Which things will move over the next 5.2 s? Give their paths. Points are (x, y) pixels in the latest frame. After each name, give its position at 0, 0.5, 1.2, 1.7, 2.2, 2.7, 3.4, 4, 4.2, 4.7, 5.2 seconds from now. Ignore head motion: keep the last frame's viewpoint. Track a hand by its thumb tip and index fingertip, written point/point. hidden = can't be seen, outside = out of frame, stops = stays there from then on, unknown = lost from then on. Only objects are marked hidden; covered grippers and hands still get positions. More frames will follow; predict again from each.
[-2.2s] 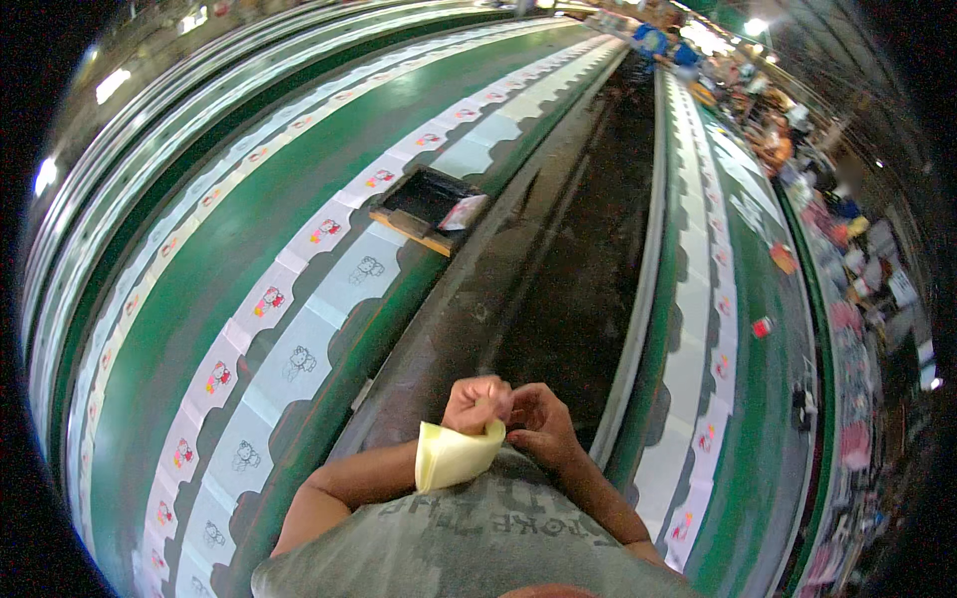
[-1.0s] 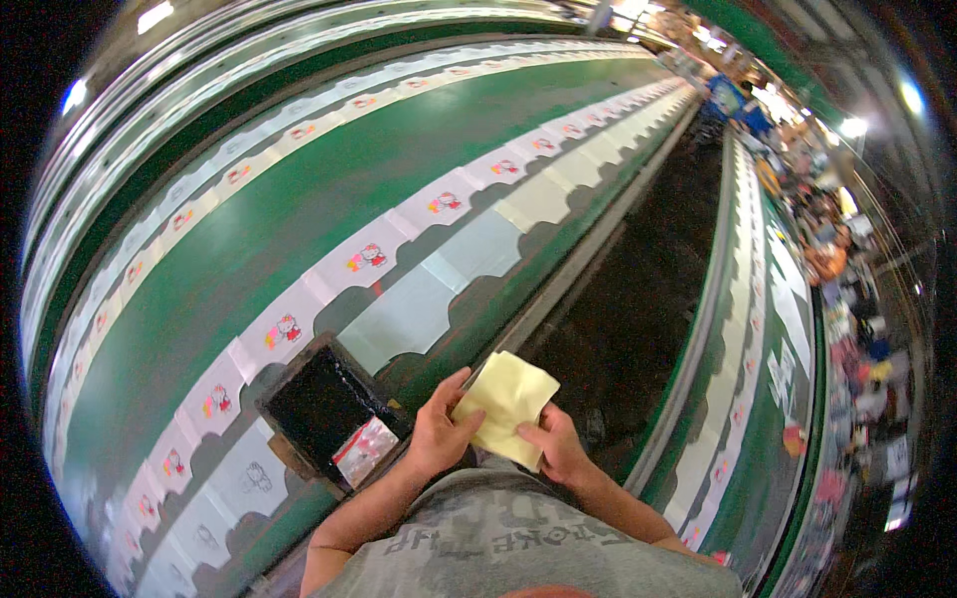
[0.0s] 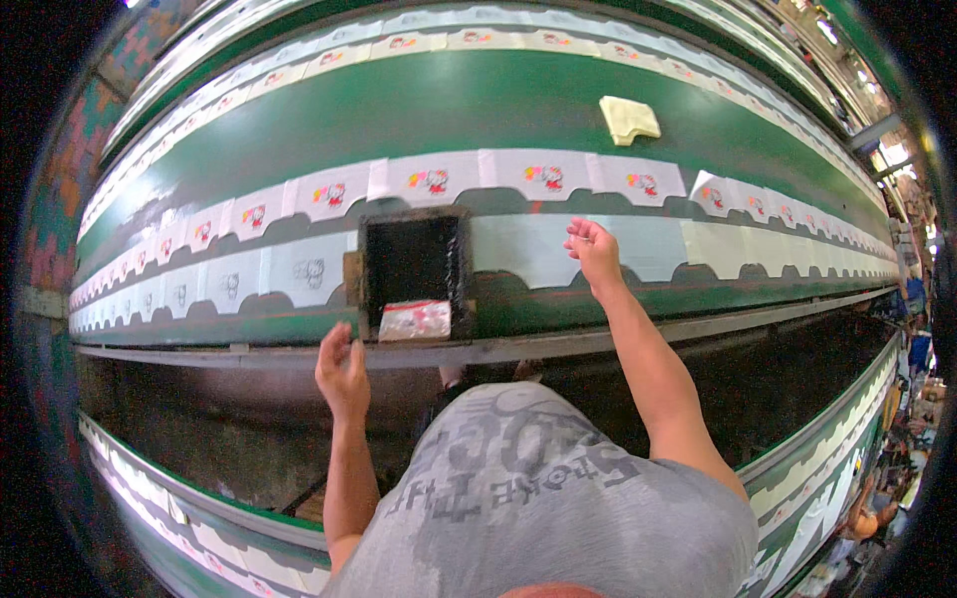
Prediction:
black wooden screen printing frame: (414, 275) (416, 274) (467, 264) (543, 267) (548, 258) (545, 266) (544, 261) (639, 257) (654, 262) stops
small metal squeegee with red stripe: (414, 320) (414, 320) (473, 315) (553, 311) (552, 299) (537, 220) (546, 303) (655, 299) (673, 298) (672, 298) (662, 224)
left hand: (357, 342)/(342, 322) (363, 295)/(351, 262) (418, 295)/(390, 252) (499, 295)/(472, 251) (502, 294)/(473, 252) (500, 285)/(474, 253) (499, 287)/(471, 246) (598, 285)/(575, 242) (615, 285)/(594, 242) (613, 282)/(591, 240) (614, 267)/(591, 237)
right hand: (570, 237)/(572, 219) (480, 327)/(483, 300) (525, 320)/(530, 293) (567, 337)/(557, 320) (570, 311)/(553, 298) (560, 230)/(540, 219) (565, 319)/(548, 302) (668, 313)/(660, 298) (683, 313)/(678, 299) (673, 311)/(662, 297) (667, 228)/(652, 219)

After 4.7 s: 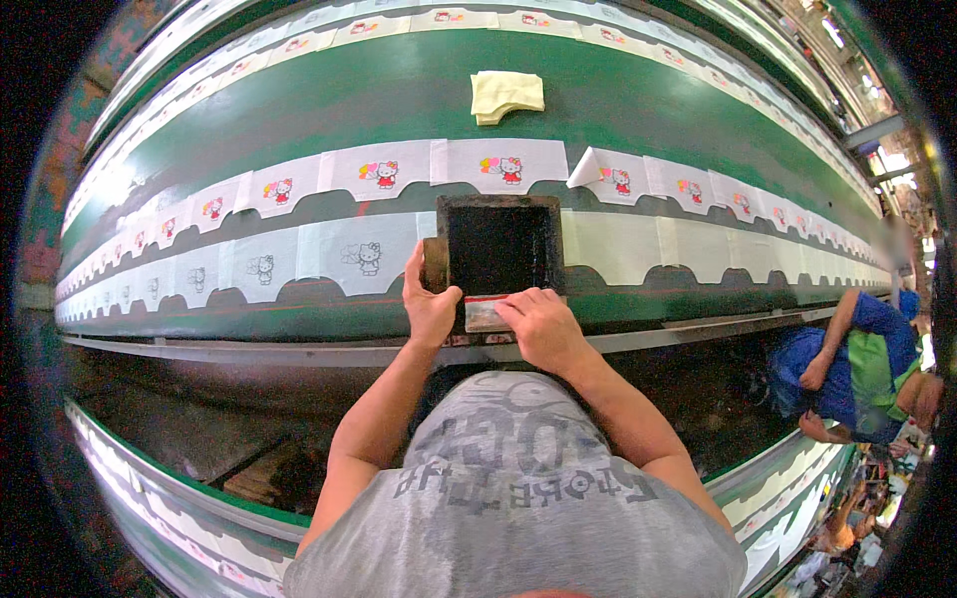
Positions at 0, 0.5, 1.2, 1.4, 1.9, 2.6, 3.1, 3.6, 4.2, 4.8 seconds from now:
black wooden screen printing frame: (501, 266) (504, 266) (503, 269) (503, 261) (501, 261) (503, 261) (501, 259) (573, 257) (619, 260) (623, 260)
small metal squeegee with red stripe: (496, 312) (500, 218) (502, 305) (501, 296) (497, 299) (498, 299) (498, 302) (577, 303) (629, 301) (621, 230)
left hand: (452, 286)/(425, 239) (452, 269)/(430, 236) (453, 276)/(437, 237) (454, 277)/(437, 241) (449, 281)/(433, 245) (452, 277)/(433, 238) (456, 282)/(425, 240) (524, 282)/(498, 232) (575, 281)/(553, 233) (583, 278)/(556, 233)
right hand: (518, 324)/(503, 308) (524, 221)/(503, 210) (531, 315)/(503, 298) (528, 302)/(502, 290) (525, 307)/(500, 291) (525, 308)/(501, 295) (528, 311)/(508, 295) (606, 318)/(594, 300) (648, 314)/(638, 300) (644, 234)/(629, 225)

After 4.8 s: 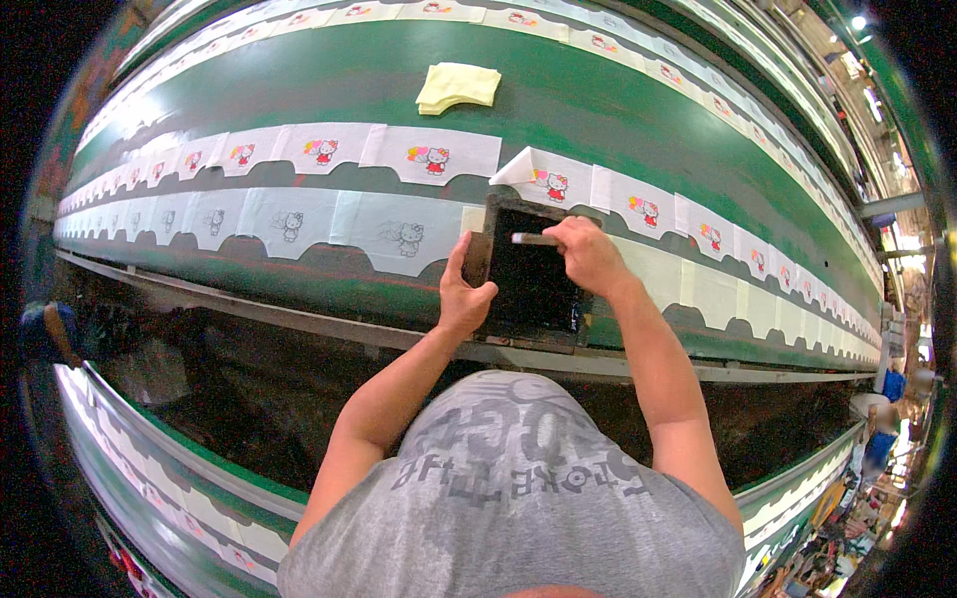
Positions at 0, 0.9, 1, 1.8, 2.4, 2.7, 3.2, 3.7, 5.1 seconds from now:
black wooden screen printing frame: (537, 272) (540, 260) (538, 260) (552, 273) (648, 294) (644, 294) (644, 296) (646, 296) (711, 311)
small metal squeegee with red stripe: (538, 239) (537, 308) (533, 308) (548, 318) (648, 329) (642, 332) (654, 258) (640, 331) (715, 339)
left hand: (488, 283)/(468, 231) (499, 278)/(476, 233) (499, 279)/(475, 233) (502, 293)/(487, 238) (606, 307)/(598, 257) (604, 306)/(593, 256) (607, 296)/(594, 258) (609, 300)/(594, 261) (683, 323)/(678, 281)
right hand: (565, 247)/(549, 235) (560, 323)/(539, 302) (560, 323)/(537, 302) (570, 338)/(567, 318) (667, 344)/(663, 329) (657, 344)/(648, 329) (672, 267)/(657, 252) (656, 344)/(644, 327) (728, 344)/(721, 336)

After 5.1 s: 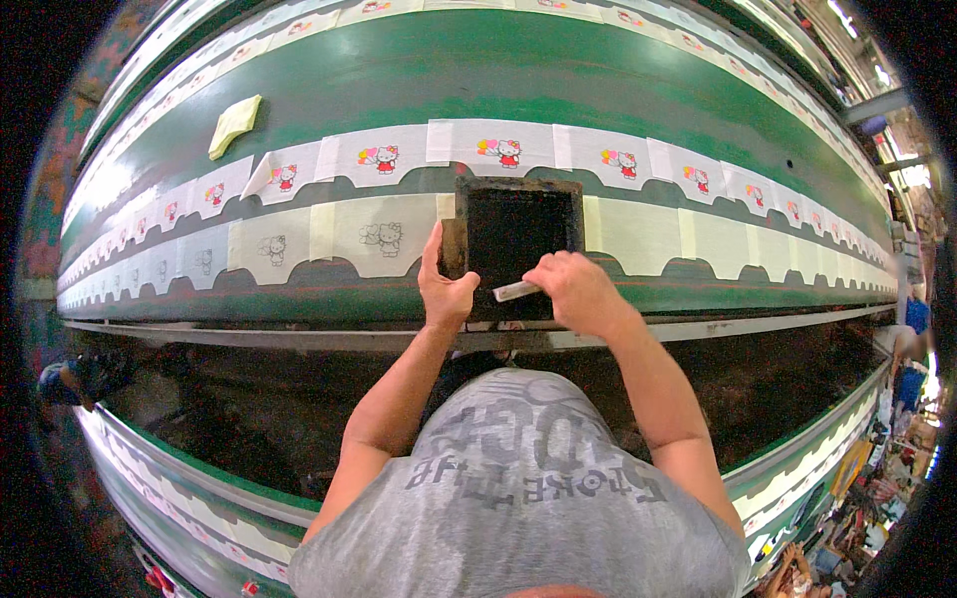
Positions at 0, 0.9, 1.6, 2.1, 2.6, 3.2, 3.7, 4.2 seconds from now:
black wooden screen printing frame: (519, 250) (521, 254) (611, 249) (643, 253) (642, 255) (641, 256) (677, 252) (724, 262)
small metal squeegee with red stripe: (522, 289) (517, 280) (611, 297) (644, 298) (637, 218) (641, 286) (683, 295) (732, 297)
left hand: (470, 274)/(442, 222) (476, 266)/(446, 225) (559, 276)/(538, 224) (598, 274)/(578, 224) (599, 266)/(575, 225) (601, 268)/(576, 225) (638, 275)/(626, 227) (695, 278)/(684, 234)
right hand: (551, 293)/(534, 282) (546, 293)/(523, 275) (633, 313)/(627, 295) (658, 312)/(649, 296) (658, 225)/(639, 214) (663, 298)/(642, 280) (697, 313)/(695, 295) (742, 310)/(739, 296)

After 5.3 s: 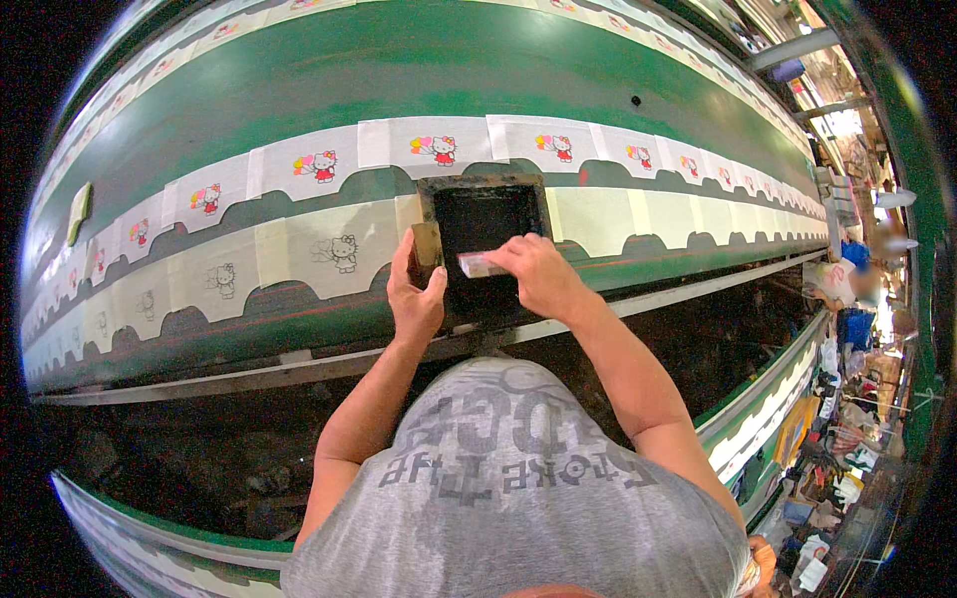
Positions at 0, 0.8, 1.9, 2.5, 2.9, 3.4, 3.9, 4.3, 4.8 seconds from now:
black wooden screen printing frame: (486, 250) (556, 232) (599, 224) (597, 232) stops
small metal squeegee with red stripe: (487, 263) (561, 283) (600, 267) (587, 199) (585, 218) (595, 269) stops
left hand: (440, 270)/(412, 231) (511, 264)/(484, 217) (564, 252)/(536, 211) (557, 242)/(531, 211) stops
right hand: (518, 271)/(488, 257) (587, 299)/(578, 280) (618, 275)/(601, 263) (607, 205)/(591, 193) (607, 223)/(586, 214) (615, 276)/(595, 264) stops

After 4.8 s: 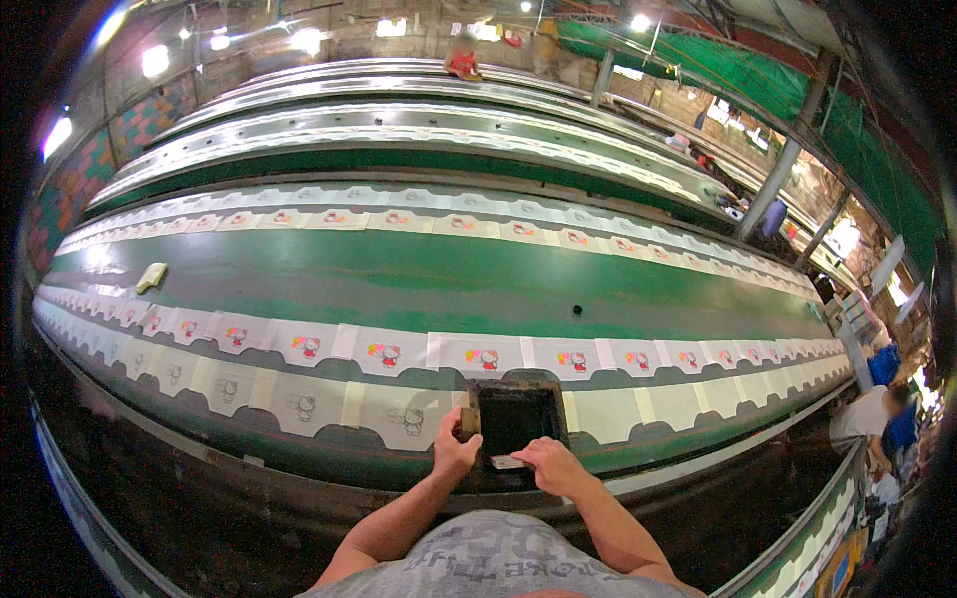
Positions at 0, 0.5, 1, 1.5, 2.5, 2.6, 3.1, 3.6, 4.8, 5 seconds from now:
black wooden screen printing frame: (517, 431) (515, 427) (538, 424) (607, 426) (611, 432) (611, 432) (611, 425) (631, 417) (674, 413) (677, 416)
small metal squeegee with red stripe: (513, 462) (508, 463) (537, 463) (616, 458) (605, 401) (604, 399) (614, 451) (639, 450) (675, 415) (665, 392)
left hand: (479, 436)/(460, 408) (480, 440)/(456, 410) (498, 448)/(478, 407) (576, 446)/(556, 411) (579, 447)/(558, 414) (580, 446)/(558, 413) (582, 434)/(560, 411) (602, 440)/(587, 403) (651, 424)/(632, 403) (650, 424)/(632, 404)
right hand: (535, 467)/(514, 456) (531, 469)/(513, 459) (561, 473)/(548, 458) (636, 466)/(626, 454) (623, 406)/(609, 399) (622, 402)/(608, 394) (633, 458)/(618, 450) (652, 462)/(649, 447) (689, 415)/(677, 413) (678, 393)/(666, 388)

